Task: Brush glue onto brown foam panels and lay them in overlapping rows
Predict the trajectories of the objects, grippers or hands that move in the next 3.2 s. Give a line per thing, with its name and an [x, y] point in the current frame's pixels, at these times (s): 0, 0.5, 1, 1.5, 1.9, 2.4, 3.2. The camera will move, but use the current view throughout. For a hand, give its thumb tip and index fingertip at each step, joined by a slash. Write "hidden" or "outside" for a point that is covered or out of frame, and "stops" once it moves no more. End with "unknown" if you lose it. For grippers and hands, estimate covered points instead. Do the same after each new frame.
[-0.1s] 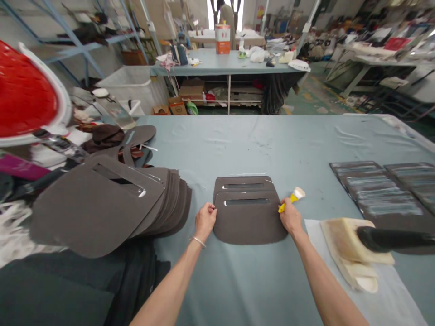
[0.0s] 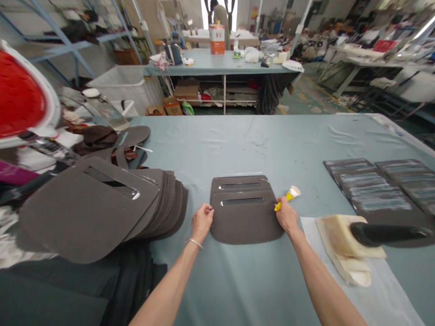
yellow-handled glue brush: [287, 198] [286, 198] [285, 198] [283, 190] [274, 193] [242, 242] [222, 269]
dark green fabric piece: [51, 301] [51, 301] [51, 301] [51, 301] [51, 301] outside [174, 307]
left hand: [212, 211]/[212, 210] [212, 210]/[213, 210] [211, 210]/[213, 209] [220, 208]/[220, 200] [223, 215]/[221, 202] outside [105, 319]/[97, 308]
right hand: [279, 206]/[278, 202] [278, 206]/[277, 202] [277, 207]/[276, 202] [272, 200]/[272, 198] [267, 204]/[265, 201] [224, 263]/[228, 256] [200, 289]/[206, 285]

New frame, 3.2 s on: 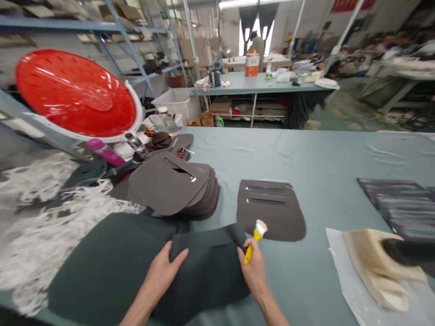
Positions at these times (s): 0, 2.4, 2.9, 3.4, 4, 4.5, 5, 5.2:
yellow-handled glue brush: [254, 242] outside hidden hidden [133, 155] [201, 166] [96, 206] [132, 209]
dark green fabric piece: [207, 272] [269, 224] stops
right hand: [237, 250]/[242, 250] outside unknown

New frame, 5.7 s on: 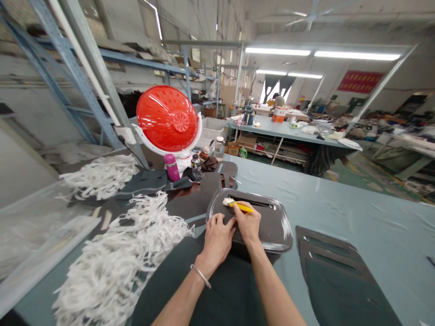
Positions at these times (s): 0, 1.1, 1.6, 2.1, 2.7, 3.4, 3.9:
yellow-handled glue brush: [238, 206] [223, 199] [263, 219] [316, 245] [320, 245] [361, 278] outside
brown slotted foam panel: [253, 220] [253, 220] [253, 220] [253, 220] [245, 218] [308, 247] outside
left hand: [234, 228]/[237, 220] [255, 244]/[256, 232] [250, 233]/[256, 229] [255, 222]/[260, 222] [294, 227]/[284, 224] [355, 292]/[361, 277] outside/[341, 324]
right hand: [243, 205]/[242, 205] [224, 198]/[222, 197] unknown

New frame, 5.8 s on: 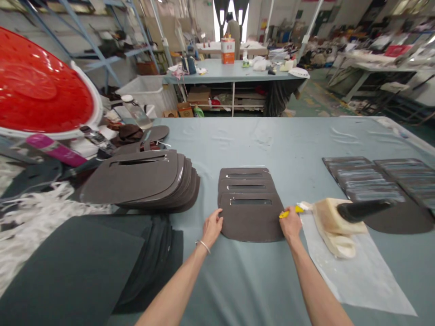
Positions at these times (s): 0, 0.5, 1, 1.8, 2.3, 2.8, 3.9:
yellow-handled glue brush: [294, 211] [293, 211] [293, 211] [281, 195] [282, 196] [268, 226] [294, 226]
brown slotted foam panel: [251, 218] [251, 217] [250, 216] [250, 219] [251, 216] [248, 206] [248, 206]
dark green fabric piece: [71, 270] [71, 270] [71, 270] [71, 270] [71, 270] [63, 277] [254, 240]
left hand: [221, 218]/[222, 210] [221, 218]/[222, 210] [222, 218]/[223, 209] [233, 211]/[234, 197] [230, 212]/[230, 199] [102, 277]/[99, 272] [236, 253]/[239, 238]
right hand: [284, 212]/[286, 211] [284, 213]/[286, 212] [285, 214]/[286, 212] [274, 201]/[274, 199] [274, 202]/[273, 200] [257, 229]/[257, 226] [288, 238]/[283, 229]

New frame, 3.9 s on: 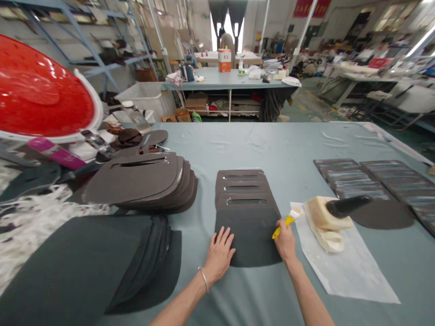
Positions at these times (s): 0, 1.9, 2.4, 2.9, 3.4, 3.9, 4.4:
yellow-handled glue brush: [287, 223] hidden [46, 176] [116, 146] [164, 179] [53, 170] [48, 196]
dark green fabric piece: [249, 235] hidden hidden [242, 273] stops
left hand: [232, 249]/[235, 235] [113, 202]/[110, 189] [110, 197]/[111, 185] [105, 198]/[108, 189] [107, 198]/[113, 189] [102, 198]/[106, 188] [42, 180]/[55, 174]

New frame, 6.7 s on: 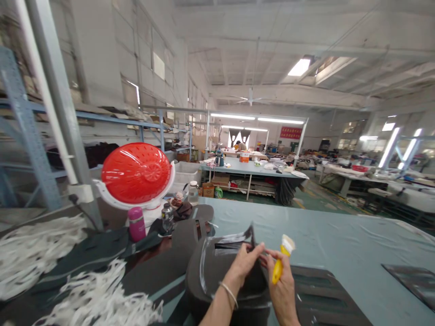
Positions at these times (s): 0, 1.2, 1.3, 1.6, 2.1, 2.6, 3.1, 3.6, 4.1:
yellow-handled glue brush: [281, 258] outside outside outside outside outside [323, 215] [367, 284] outside
brown slotted foam panel: [235, 256] hidden hidden hidden outside outside outside outside outside
brown slotted foam panel: hidden outside outside outside outside [434, 286] [283, 236] [245, 279] [245, 279]
left hand: [260, 248]/[257, 249] outside outside outside outside outside outside outside outside
right hand: [270, 259]/[270, 254] outside outside outside outside [424, 257]/[418, 245] [310, 217]/[313, 213] [350, 290]/[351, 286] outside

